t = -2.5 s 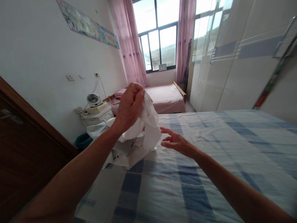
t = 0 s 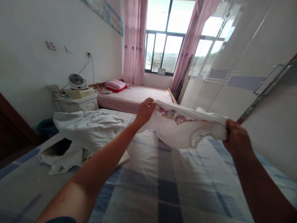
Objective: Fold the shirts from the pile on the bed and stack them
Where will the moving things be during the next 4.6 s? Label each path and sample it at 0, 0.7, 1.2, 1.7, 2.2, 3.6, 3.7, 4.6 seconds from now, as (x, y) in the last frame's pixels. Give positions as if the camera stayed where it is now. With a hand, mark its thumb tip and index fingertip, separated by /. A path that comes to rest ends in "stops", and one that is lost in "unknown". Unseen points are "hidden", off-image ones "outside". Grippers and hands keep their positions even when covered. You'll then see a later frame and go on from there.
white T-shirt with colorful print: (182, 126) (171, 158) (168, 162) (170, 160) (174, 146) (170, 157) (170, 157) (166, 157)
left hand: (156, 105)/(155, 107) (143, 138)/(143, 131) (138, 135)/(137, 138) (153, 131)/(152, 133) (156, 130)/(159, 125) unknown
right hand: (223, 120)/(221, 122) (196, 151)/(196, 152) (199, 153)/(192, 156) (200, 150)/(198, 151) (192, 133)/(191, 130) (219, 171)/(211, 173) (212, 159)/(208, 161) (199, 147)/(200, 150)

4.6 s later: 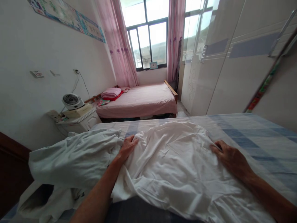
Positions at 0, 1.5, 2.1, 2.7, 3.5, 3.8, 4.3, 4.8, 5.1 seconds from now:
white T-shirt with colorful print: (174, 168) (165, 170) (168, 168) (172, 169) (176, 164) (178, 168) (170, 147) (180, 168) (178, 180)
left hand: (136, 140)/(138, 141) (126, 139)/(127, 134) (126, 138)/(126, 132) (128, 138)/(125, 132) (128, 186)/(135, 186) (129, 191)/(135, 192) (137, 178)/(141, 165) (129, 187)/(132, 193) (140, 145)/(142, 144)
right hand: (213, 146)/(216, 148) (193, 148)/(189, 149) (187, 125)/(186, 125) (205, 132)/(204, 135) outside/(224, 196) (239, 202)/(238, 205) (226, 170)/(215, 154) (285, 199)/(277, 200) (223, 144)/(219, 144)

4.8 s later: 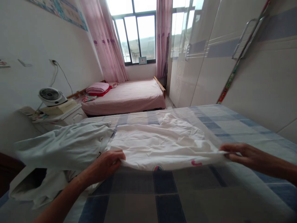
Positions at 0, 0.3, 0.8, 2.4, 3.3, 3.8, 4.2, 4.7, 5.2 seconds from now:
white T-shirt with colorful print: (162, 146) (161, 156) (155, 155) (156, 142) (153, 144) (152, 146) (152, 148) (153, 144) (154, 145)
left hand: (120, 163)/(122, 168) (129, 132)/(131, 131) (125, 128)/(128, 128) (119, 135)/(121, 134) (124, 151)/(126, 151) (117, 154)/(120, 153) (115, 147)/(115, 149) (108, 160)/(110, 161) (122, 125)/(123, 123)
right hand: (224, 154)/(222, 156) (195, 126)/(193, 127) (167, 116)/(168, 116) (173, 120)/(172, 117) (169, 120)/(167, 118) (158, 146)/(157, 149) (158, 145)/(158, 148) (161, 150)/(163, 153) (169, 117)/(163, 116)

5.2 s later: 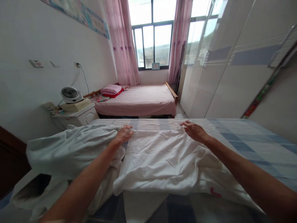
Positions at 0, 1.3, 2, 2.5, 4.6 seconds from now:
white T-shirt with colorful print: (167, 161) (168, 161) (164, 158) (172, 157) (176, 162)
left hand: (132, 132)/(134, 129) (130, 130)/(129, 129) (133, 126)/(134, 123) (148, 143)/(149, 139) (133, 146)/(134, 139)
right hand: (186, 129)/(179, 127) (196, 125)/(195, 124) (187, 121)/(187, 120) (211, 134)/(212, 139) (205, 133)/(206, 136)

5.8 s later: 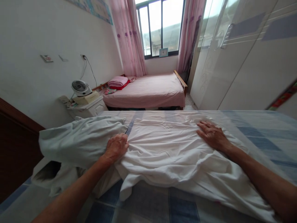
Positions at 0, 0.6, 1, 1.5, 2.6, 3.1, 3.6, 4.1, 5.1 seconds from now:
white T-shirt with colorful print: (174, 154) (179, 161) (178, 161) (184, 160) (178, 163) (180, 162) (177, 142) (178, 140) (183, 155)
left hand: (126, 142)/(126, 144) (157, 131)/(159, 126) (155, 127)/(156, 122) (155, 128)/(156, 122) (132, 136)/(134, 139) (137, 132)/(137, 130) (140, 114)/(138, 115) (157, 156)/(160, 143) (134, 162)/(136, 165)
right hand: (198, 131)/(196, 125) (191, 129)/(186, 125) (205, 118)/(204, 118) unknown

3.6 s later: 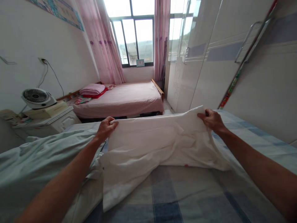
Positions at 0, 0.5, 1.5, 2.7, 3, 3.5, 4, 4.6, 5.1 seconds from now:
white T-shirt with colorful print: (158, 146) (158, 144) (162, 157) (163, 161) (163, 160) (159, 161) (163, 158) stops
left hand: (118, 123)/(116, 124) (139, 165)/(142, 150) (113, 178)/(116, 181) (121, 130)/(120, 132) (119, 124)/(118, 124) (122, 163)/(124, 160) (106, 182)/(111, 182) (99, 175)/(99, 178) (85, 187)/(87, 191)
right hand: (198, 115)/(198, 115) (185, 141)/(183, 137) (202, 175)/(195, 168) (198, 131)/(203, 132) (198, 126)/(200, 129) (169, 148)/(168, 148) (160, 193)/(159, 190) (161, 183)/(161, 188) (163, 190)/(162, 195)

